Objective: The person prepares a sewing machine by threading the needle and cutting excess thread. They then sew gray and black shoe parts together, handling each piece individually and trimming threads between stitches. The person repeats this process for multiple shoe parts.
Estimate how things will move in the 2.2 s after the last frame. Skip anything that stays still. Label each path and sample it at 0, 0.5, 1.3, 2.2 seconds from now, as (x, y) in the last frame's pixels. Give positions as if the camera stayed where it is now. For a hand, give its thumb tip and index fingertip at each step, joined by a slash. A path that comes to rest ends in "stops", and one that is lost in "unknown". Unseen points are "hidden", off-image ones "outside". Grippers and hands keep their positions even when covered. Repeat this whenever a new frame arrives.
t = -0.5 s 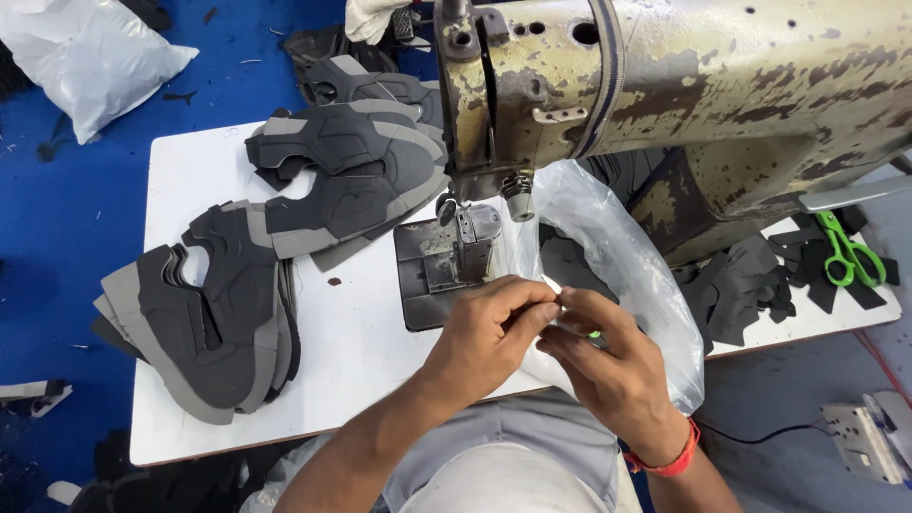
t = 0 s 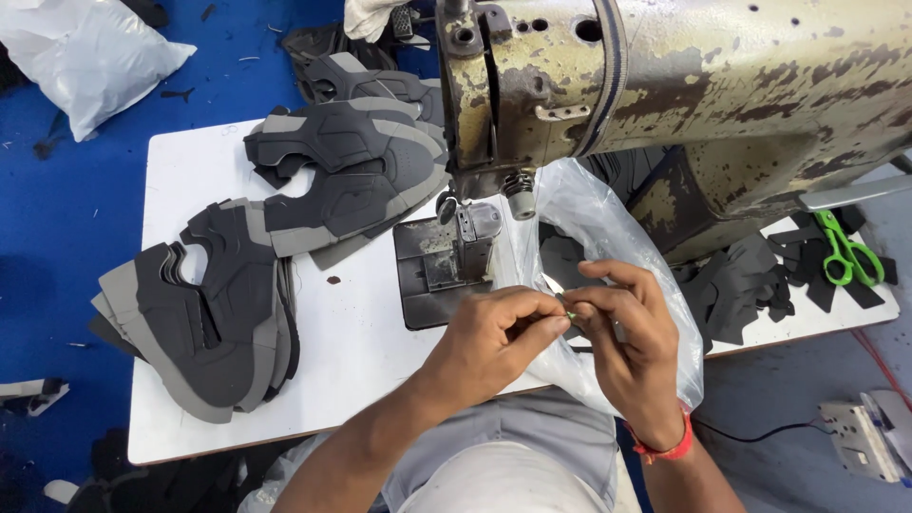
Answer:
small green thread snips: (573, 316) hidden hidden (556, 302)
left hand: (562, 326)/(559, 322) (548, 303)/(549, 298) (551, 297)/(552, 295) (534, 298)/(531, 288)
right hand: (580, 303)/(571, 298) (565, 312)/(567, 294) (598, 314)/(590, 311) (569, 327)/(563, 314)

